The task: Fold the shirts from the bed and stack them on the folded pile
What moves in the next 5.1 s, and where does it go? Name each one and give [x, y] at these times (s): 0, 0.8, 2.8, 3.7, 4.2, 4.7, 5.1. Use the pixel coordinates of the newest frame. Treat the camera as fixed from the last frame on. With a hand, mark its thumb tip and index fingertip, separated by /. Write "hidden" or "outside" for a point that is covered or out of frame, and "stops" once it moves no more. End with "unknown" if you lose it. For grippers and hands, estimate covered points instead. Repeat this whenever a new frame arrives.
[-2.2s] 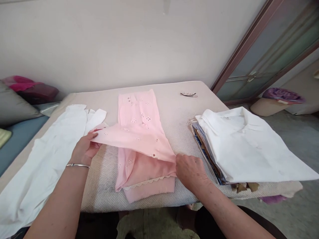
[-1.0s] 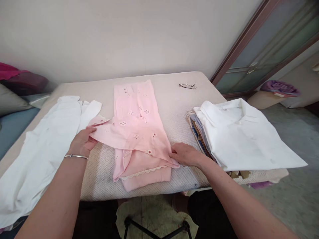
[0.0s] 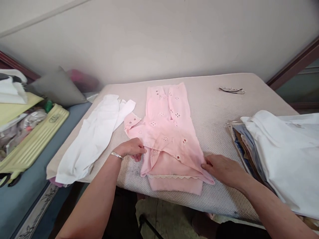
left hand: [146, 154]/[141, 156] [144, 150]/[141, 153] [124, 123]/[118, 118] [120, 124]/[118, 123] unknown
right hand: [205, 163]/[209, 168] [206, 162]/[208, 167] [196, 157]/[199, 164] [193, 123]/[194, 131] [189, 114]/[191, 115] [172, 106]/[174, 102] [170, 98]/[176, 95]

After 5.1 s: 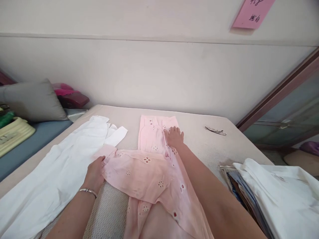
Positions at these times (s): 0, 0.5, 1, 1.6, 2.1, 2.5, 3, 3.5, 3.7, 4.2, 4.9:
pink embroidered shirt: [159, 177] [159, 176] [158, 171] [157, 165] [156, 165] [154, 173] [162, 175] [162, 177] [162, 177] [162, 177] [162, 174]
right hand: [165, 131]/[170, 128] [168, 129]/[173, 125] [168, 229]/[173, 209] [185, 199]/[185, 200] [184, 201]/[183, 194] [190, 195]/[188, 199] [183, 195]/[188, 203] [183, 194]/[188, 203] [183, 192]/[188, 203] [183, 194]/[188, 202] [194, 187]/[198, 203]

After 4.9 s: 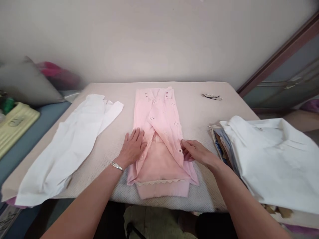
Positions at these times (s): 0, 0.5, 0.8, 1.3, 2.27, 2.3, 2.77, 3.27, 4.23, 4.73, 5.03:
pink embroidered shirt: [159, 139] [158, 139] [158, 138] [158, 137] [157, 141] [157, 141] [157, 141] [157, 141] [165, 136] [163, 131] [162, 134]
left hand: [144, 142]/[143, 131] [147, 145]/[145, 133] [147, 145]/[145, 133] [147, 145]/[145, 133] [163, 139]/[161, 124] [163, 137]/[161, 123] [168, 109]/[166, 105] [165, 103]/[165, 101] [155, 99]/[155, 99] [139, 94]/[153, 99] [139, 95]/[145, 99]
right hand: [181, 141]/[184, 152] [183, 167]/[185, 166] [181, 165]/[189, 168] [185, 166]/[190, 171] [165, 152]/[165, 136] [165, 153]/[164, 136] [164, 157]/[164, 138] [171, 136]/[165, 127] [148, 91]/[152, 89] [147, 89]/[151, 89] [162, 95]/[166, 100]

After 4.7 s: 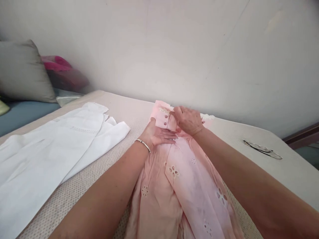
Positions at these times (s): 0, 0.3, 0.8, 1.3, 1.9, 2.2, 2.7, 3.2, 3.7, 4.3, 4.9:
pink embroidered shirt: [175, 181] [175, 188] [171, 191] [169, 193] [170, 194] [170, 194] [170, 194] [168, 197] stops
left hand: [155, 117]/[174, 129] [155, 118]/[163, 126] [163, 130]/[165, 129] [164, 131]/[166, 129] [162, 131]/[165, 128] [162, 129]/[161, 127] [158, 129]/[157, 126] [179, 139]/[181, 131] [180, 141]/[181, 131] [176, 160]/[171, 142] unknown
right hand: [171, 115]/[174, 115] [202, 132]/[202, 141] [209, 143]/[211, 143] [206, 142]/[209, 139] [206, 144]/[208, 129] [208, 141]/[208, 129] [206, 143]/[204, 132] [194, 143]/[191, 131] [185, 150]/[183, 135] [187, 168]/[186, 149] unknown

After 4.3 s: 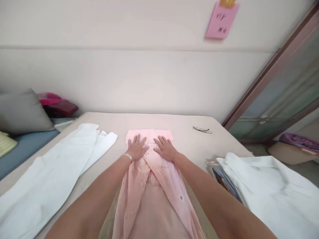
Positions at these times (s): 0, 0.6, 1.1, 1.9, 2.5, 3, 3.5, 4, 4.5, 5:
pink embroidered shirt: [152, 178] [152, 178] [152, 178] [153, 186] [154, 188] [154, 189] [154, 190] [153, 189] [152, 196] outside
left hand: [148, 147]/[146, 138] outside outside [126, 173]/[125, 178] [122, 177]/[122, 184] [120, 195]/[118, 203] [120, 168]/[120, 175] [121, 172]/[120, 169] outside unknown
right hand: [155, 150]/[155, 140] outside outside/[184, 237] [180, 174]/[181, 178] [183, 180]/[184, 188] [185, 198]/[186, 202] [182, 182]/[186, 188] [187, 177]/[188, 175] outside unknown

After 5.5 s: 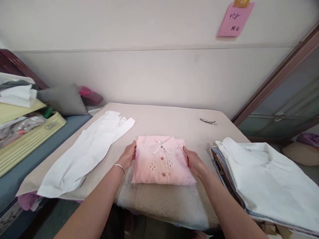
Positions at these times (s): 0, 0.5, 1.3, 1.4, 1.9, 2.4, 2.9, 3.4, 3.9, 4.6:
left hand: [140, 140]/[139, 147] [141, 145]/[141, 146] [141, 142]/[139, 138] [141, 142]/[138, 136] [149, 154]/[146, 144] [153, 176]/[157, 163] [136, 147]/[138, 148] [139, 145]/[139, 148] stops
right hand: [180, 146]/[179, 153] [180, 148]/[180, 149] [182, 145]/[182, 148] [181, 145]/[183, 146] [172, 153]/[178, 145] [169, 168]/[173, 154] [167, 167]/[172, 155] [167, 165]/[172, 155] [182, 145]/[185, 149] [182, 148]/[184, 153]

